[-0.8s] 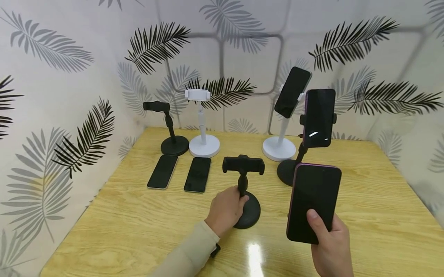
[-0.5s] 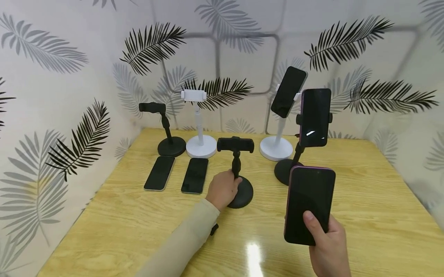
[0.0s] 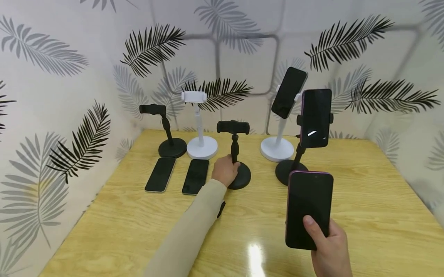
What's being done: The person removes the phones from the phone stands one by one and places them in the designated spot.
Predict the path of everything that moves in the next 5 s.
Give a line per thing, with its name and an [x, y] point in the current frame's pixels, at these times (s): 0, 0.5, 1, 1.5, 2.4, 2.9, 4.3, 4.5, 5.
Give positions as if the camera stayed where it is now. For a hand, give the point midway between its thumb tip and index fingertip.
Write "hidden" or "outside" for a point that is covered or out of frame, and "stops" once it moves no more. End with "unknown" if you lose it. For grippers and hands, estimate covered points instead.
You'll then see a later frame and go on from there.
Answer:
black phone stand: [235, 150] [235, 143] [235, 141] [233, 132] [233, 127] stops
phone with purple case: [309, 210] [317, 211] [310, 213] [306, 216] [308, 220] [293, 215] [244, 184] [243, 184] [236, 183]
left hand: [238, 161] [237, 164] [239, 177] [239, 167] [241, 161] [240, 161] [232, 192] [230, 192] [223, 192]
right hand: [298, 204] [304, 205] [299, 208] [297, 210] [298, 213] [287, 208] [242, 187] [242, 185] [237, 185]

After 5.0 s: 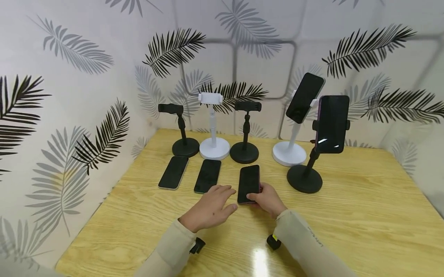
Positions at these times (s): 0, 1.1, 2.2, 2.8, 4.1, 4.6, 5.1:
phone with purple case: [249, 184] [240, 178] stops
left hand: [236, 192] [231, 196] [235, 200] [238, 202] [228, 206] [216, 208] [213, 208]
right hand: [249, 187] [244, 186] [242, 184] [260, 169] [289, 132] [291, 126] [289, 124]

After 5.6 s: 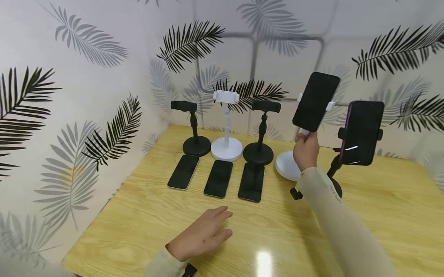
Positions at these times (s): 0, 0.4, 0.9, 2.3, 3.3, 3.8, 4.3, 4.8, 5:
white phone stand: [300, 138] [296, 148] [300, 155] [290, 214] [290, 236] stops
phone with pale green edges: [316, 102] [312, 111] [317, 118] [305, 161] [297, 177] stops
left hand: [232, 215] [236, 218] [235, 219] [251, 216] [262, 191] [278, 167] stops
right hand: [300, 130] [291, 141] [296, 149] [283, 191] [303, 201] [299, 193] [302, 198] [294, 192] [292, 191]

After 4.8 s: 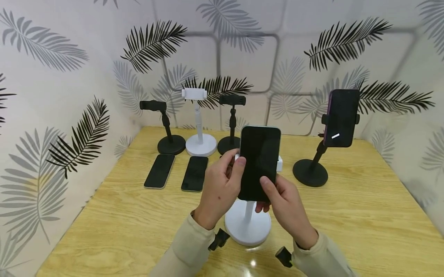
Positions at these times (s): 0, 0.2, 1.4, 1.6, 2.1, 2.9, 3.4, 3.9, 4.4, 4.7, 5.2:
phone with pale green edges: [259, 164] [259, 164] [257, 164] [257, 164] [259, 166] [258, 166] [260, 167] [257, 168] [253, 171] [246, 176] [239, 176]
left hand: [243, 155] [243, 155] [241, 151] [240, 150] [238, 150] [236, 147] [234, 147] [236, 150] [230, 170] [237, 181] [232, 178]
right hand: [257, 176] [255, 176] [254, 171] [256, 173] [257, 174] [258, 176] [257, 177] [255, 177] [252, 179] [248, 183] [245, 186]

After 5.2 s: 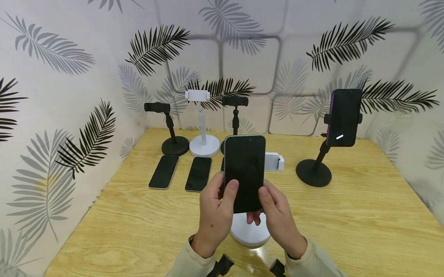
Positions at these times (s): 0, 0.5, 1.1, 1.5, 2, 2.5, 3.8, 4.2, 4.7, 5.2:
white phone stand: [247, 219] [247, 219] [255, 196] [255, 195] [253, 194] [255, 190] [275, 145] [276, 133] [275, 129] [274, 126]
phone with pale green edges: [244, 174] [231, 173] [233, 180] [234, 184] [230, 186] [223, 189] [228, 196] [228, 201] [218, 204] [217, 207]
left hand: [238, 176] [226, 176] [227, 181] [227, 183] [223, 184] [217, 184] [221, 191] [222, 195] [212, 197] [211, 199]
right hand: [251, 184] [269, 187] [249, 190] [251, 188] [250, 194] [250, 189] [269, 147] [269, 138] [269, 132] [269, 131]

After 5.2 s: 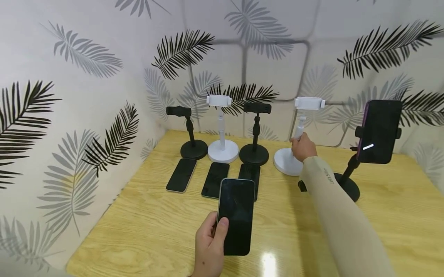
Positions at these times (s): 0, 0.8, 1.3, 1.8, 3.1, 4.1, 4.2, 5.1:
phone with pale green edges: [236, 217] [251, 213] [257, 213] [256, 209] [294, 207] [292, 198] [291, 197] [291, 190]
left hand: [230, 208] [243, 205] [251, 209] [252, 203] [252, 208] [251, 214] stops
right hand: [291, 139] [298, 147] [287, 164] [270, 205] [292, 211] [293, 203] [293, 201] [293, 195]

